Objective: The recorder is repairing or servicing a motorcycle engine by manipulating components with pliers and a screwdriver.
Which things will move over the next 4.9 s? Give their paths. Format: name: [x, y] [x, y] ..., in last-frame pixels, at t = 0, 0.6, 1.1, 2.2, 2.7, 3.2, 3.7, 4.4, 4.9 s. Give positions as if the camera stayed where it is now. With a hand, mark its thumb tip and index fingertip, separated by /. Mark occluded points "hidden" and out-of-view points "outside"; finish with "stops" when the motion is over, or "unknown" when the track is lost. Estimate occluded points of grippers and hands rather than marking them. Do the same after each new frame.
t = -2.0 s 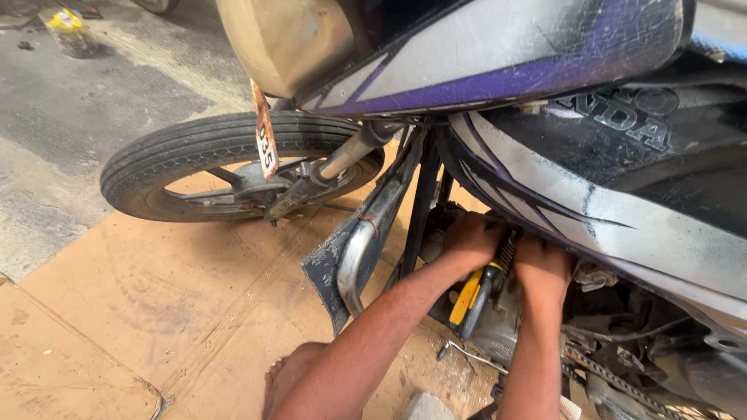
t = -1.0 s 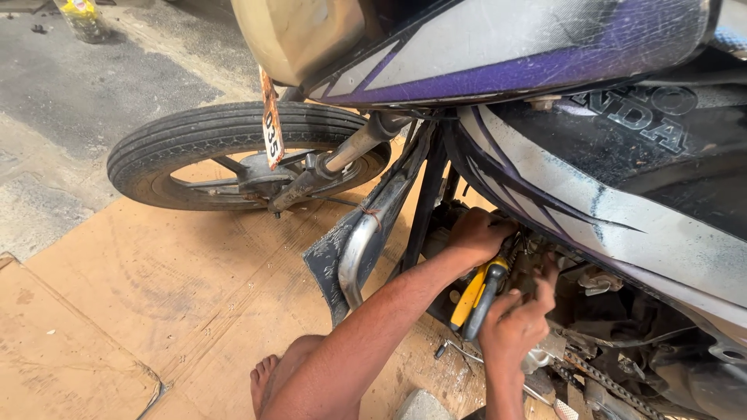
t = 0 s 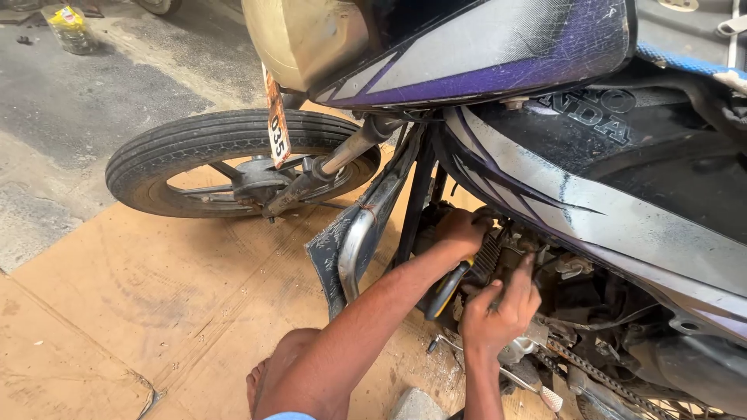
yellow and black pliers: [455, 280] [455, 281] [464, 282] [479, 268] [479, 266] [479, 268] [478, 276] [481, 274] [470, 285]
left hand: [494, 223]/[477, 229] [493, 215]/[479, 227] [496, 213]/[482, 224] [495, 227]/[492, 219] [500, 221]/[498, 220] stops
right hand: [499, 284]/[522, 257] [503, 239]/[520, 220] [488, 277]/[492, 272] [465, 271]/[479, 269] [462, 270]/[483, 265] [461, 272]/[484, 262] [522, 266]/[540, 247] [465, 286]/[492, 277] [528, 258]/[536, 243]

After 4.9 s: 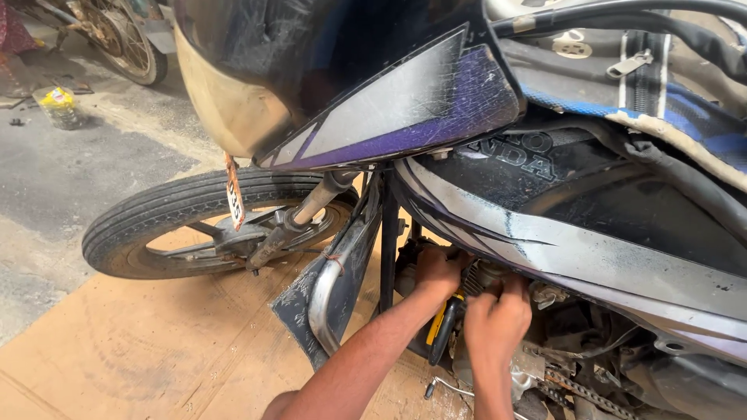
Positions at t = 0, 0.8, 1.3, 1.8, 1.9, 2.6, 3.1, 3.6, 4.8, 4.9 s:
yellow and black pliers: [447, 320] [441, 315] [439, 314] [439, 311] [440, 314] [439, 317] [436, 316] [437, 321] [430, 321] [422, 322]
right hand: [493, 288]/[499, 271] [490, 257]/[493, 250] [481, 270]/[490, 257] [476, 282]/[501, 251] [475, 275]/[502, 249] [482, 265]/[490, 249] [480, 294]/[494, 261] [485, 302]/[486, 287] [485, 249]/[499, 244] [484, 248]/[496, 245]

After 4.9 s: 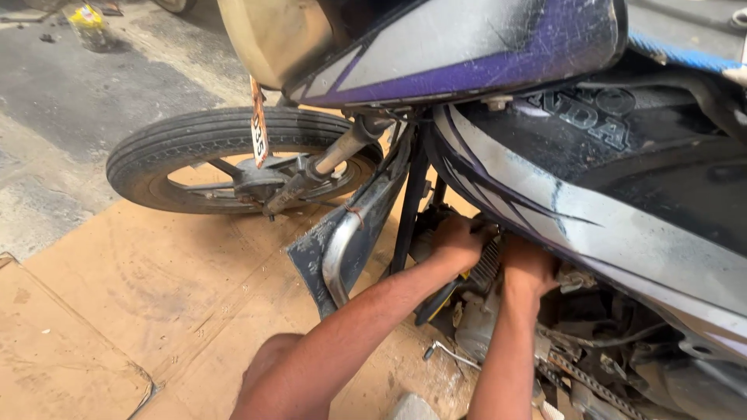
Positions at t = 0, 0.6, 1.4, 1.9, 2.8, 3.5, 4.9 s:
yellow and black pliers: [442, 293] [449, 293] [466, 282] [472, 285] [469, 287] [470, 285] [471, 291]
left hand: [496, 229]/[485, 231] [493, 216]/[480, 223] [503, 218]/[492, 219] [499, 218]/[490, 220] [500, 222]/[494, 213] [499, 217]/[491, 215] [495, 219]/[485, 222]
right hand: [520, 226]/[533, 225] [462, 275]/[468, 281] [469, 272]/[478, 282] [478, 263]/[480, 281] [478, 261]/[481, 281] [483, 254]/[481, 269] [525, 237]/[531, 227]

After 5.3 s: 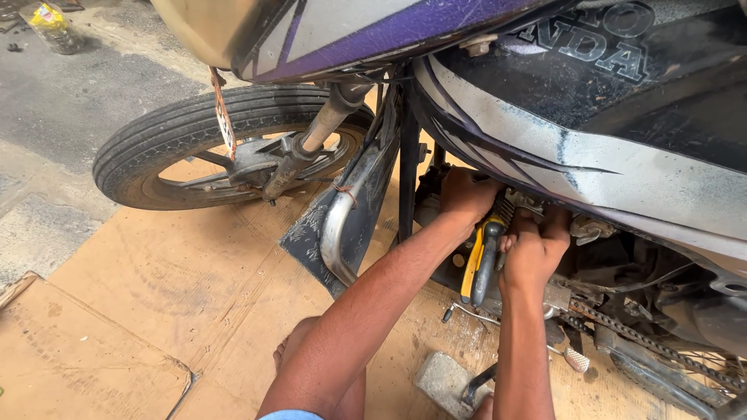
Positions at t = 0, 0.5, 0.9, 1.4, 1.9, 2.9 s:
yellow and black pliers: [484, 253] [488, 257] [483, 263] [478, 261] [462, 260] [465, 261]
right hand: [522, 214]/[538, 188] [518, 234]/[545, 204] [520, 248]/[529, 225] [517, 240]/[527, 221] [543, 196]/[552, 191] [511, 219]/[547, 188]

